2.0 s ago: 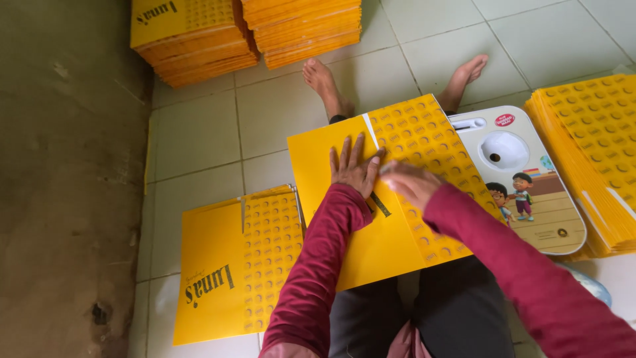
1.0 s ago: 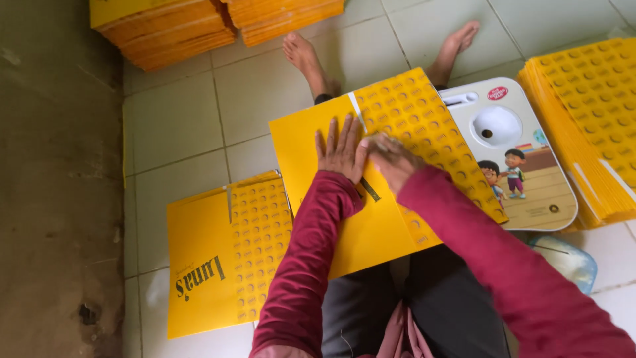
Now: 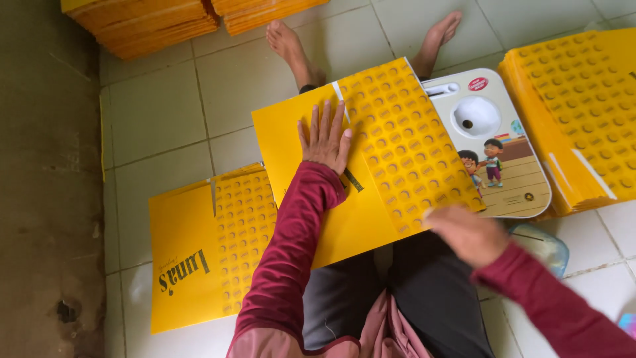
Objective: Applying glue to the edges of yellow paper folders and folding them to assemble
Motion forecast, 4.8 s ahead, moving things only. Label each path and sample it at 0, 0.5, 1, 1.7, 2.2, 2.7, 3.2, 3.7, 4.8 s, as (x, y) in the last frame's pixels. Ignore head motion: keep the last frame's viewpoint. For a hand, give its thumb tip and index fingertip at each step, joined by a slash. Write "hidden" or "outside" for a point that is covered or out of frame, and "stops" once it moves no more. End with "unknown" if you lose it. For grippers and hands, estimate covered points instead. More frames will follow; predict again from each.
yellow Luna's paper folder: (366, 161) (365, 170) (366, 163) (223, 233) (227, 245) (225, 242) (225, 239) (219, 235) (219, 235)
yellow Luna's paper folder: (596, 104) (596, 104) (596, 104) (596, 104) (596, 104) (596, 104) (596, 104) (596, 104) (442, 145)
crumpled white tissue: (428, 215) (474, 119) (486, 116) stops
left hand: (349, 132)/(341, 105) (278, 183)/(264, 160) (306, 230)/(282, 216) (164, 307)/(138, 296) (175, 292)/(157, 276) (172, 280)/(151, 274) (171, 249)/(147, 245) (457, 170)/(460, 158) (492, 286)/(488, 275)
right hand: (436, 223)/(424, 212) (472, 120)/(468, 113) (478, 114)/(481, 97) (285, 252)/(275, 233) (264, 278)/(259, 239) (259, 281)/(257, 245) (287, 286)/(279, 272) (577, 207)/(581, 192) (581, 117)/(559, 116)

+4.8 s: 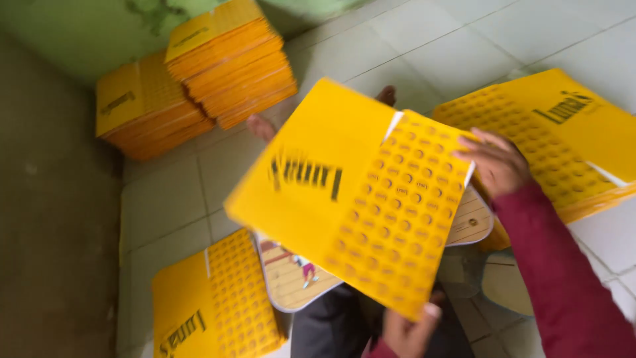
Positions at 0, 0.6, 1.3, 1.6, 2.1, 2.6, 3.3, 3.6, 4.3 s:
yellow Luna's paper folder: (356, 191) (351, 222) (334, 219) (337, 220) stops
left hand: (434, 307)/(433, 299) (347, 325)/(356, 322) (353, 303)/(367, 297) (344, 289)/(357, 293) (342, 287)/(350, 278) stops
right hand: (472, 152)/(455, 153) (379, 302)/(367, 259) (432, 270)/(427, 238) (412, 278)/(406, 245) (465, 266)/(464, 257) (487, 261)/(489, 253) (520, 264)/(521, 264) (509, 267)/(508, 266) (533, 264)/(529, 269)

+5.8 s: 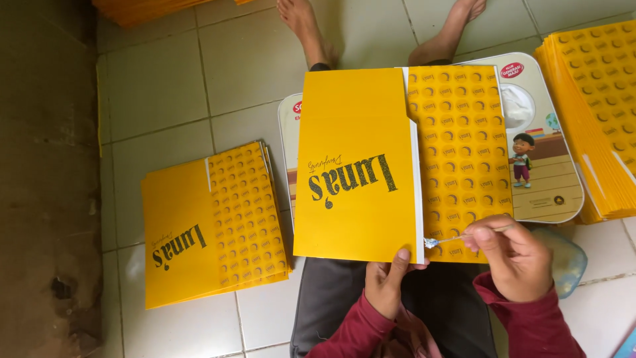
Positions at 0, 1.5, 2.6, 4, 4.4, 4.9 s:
thin glue applicator stick: (447, 240) (431, 165) (430, 167) (421, 120) (427, 167) (432, 235)
right hand: (479, 230)/(472, 232) (454, 151)/(450, 157) (448, 152)/(445, 160) (436, 101)/(435, 111) (443, 153)/(441, 161) (447, 227)/(445, 229)

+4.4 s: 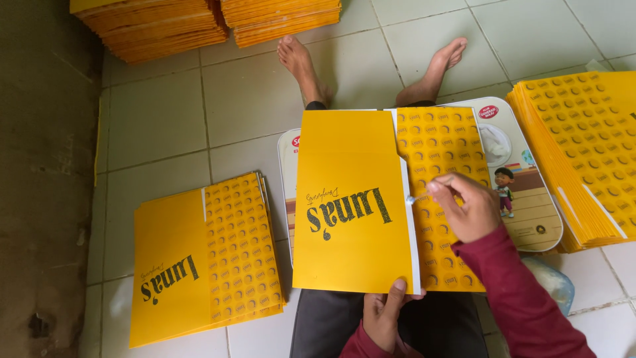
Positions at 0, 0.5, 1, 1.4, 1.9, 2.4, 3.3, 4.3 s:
thin glue applicator stick: (420, 197) (429, 261) (421, 200) (427, 244) (431, 273) (433, 288) (471, 313) (443, 312)
left hand: (402, 280)/(413, 281) (403, 280)/(408, 269) (401, 279)/(410, 273) (402, 279)/(409, 271) (405, 279)/(414, 268) (406, 278)/(416, 268) (402, 287)/(412, 269) (405, 284)/(414, 288)
right hand: (434, 184)/(433, 191) (442, 253)/(441, 255) (435, 192)/(435, 196) (439, 239)/(439, 242) (442, 272)/(443, 274) (445, 291)/(447, 293) (505, 325)/(502, 325) (460, 331)/(455, 334)

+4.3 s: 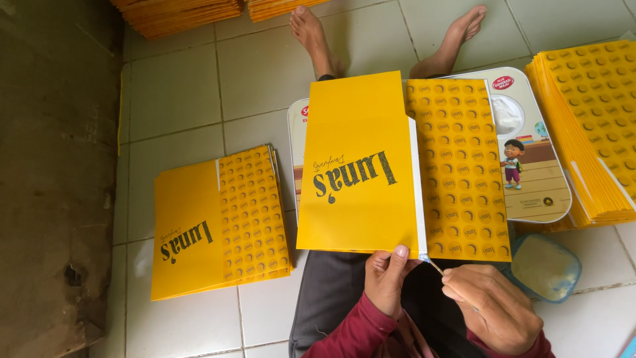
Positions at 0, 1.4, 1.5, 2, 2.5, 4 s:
thin glue applicator stick: (434, 266) (454, 273) (500, 265) (594, 275) (542, 252) (539, 252)
left hand: (404, 247)/(412, 251) (401, 249)/(410, 254) (397, 249)/(404, 242) (393, 250)/(395, 231) (396, 251)/(393, 229) (390, 244)/(399, 239)
right hand: (449, 282)/(444, 285) (482, 273)/(478, 276) (553, 281)/(540, 287) (610, 279)/(626, 278) (557, 256)/(552, 250) (457, 248)/(450, 245)

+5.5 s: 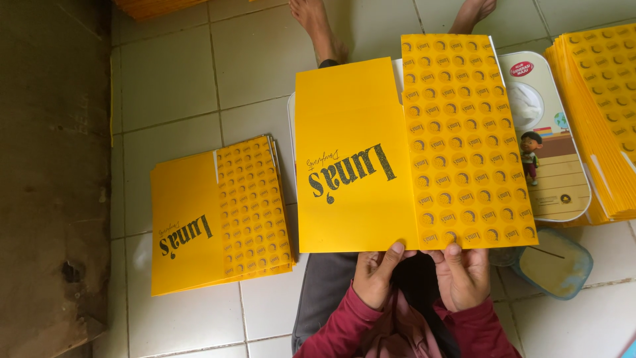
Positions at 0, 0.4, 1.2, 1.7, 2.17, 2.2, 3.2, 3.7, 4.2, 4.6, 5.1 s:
yellow Luna's paper folder: (410, 151) (408, 153) (405, 156) (405, 156) (407, 154) (408, 153) (405, 152) (406, 150) (405, 143) (404, 140) (405, 138)
left hand: (401, 244)/(410, 240) (403, 245)/(410, 242) (399, 243)/(400, 226) (400, 244)/(402, 232) (415, 282)/(429, 275) (416, 279)/(430, 272) (405, 160)/(411, 155) (404, 164)/(413, 156) (409, 172)/(411, 150) (413, 181)/(411, 150) (414, 182)/(411, 151)
right hand: (450, 246)/(474, 210) (449, 246)/(461, 218) (428, 242)/(420, 237) (427, 234)/(421, 234) (431, 242)/(423, 235) (433, 244)/(423, 234) (421, 229)/(416, 233) (421, 226)/(416, 232) (420, 220)/(415, 221) (422, 228)/(411, 217) (418, 230)/(413, 222)

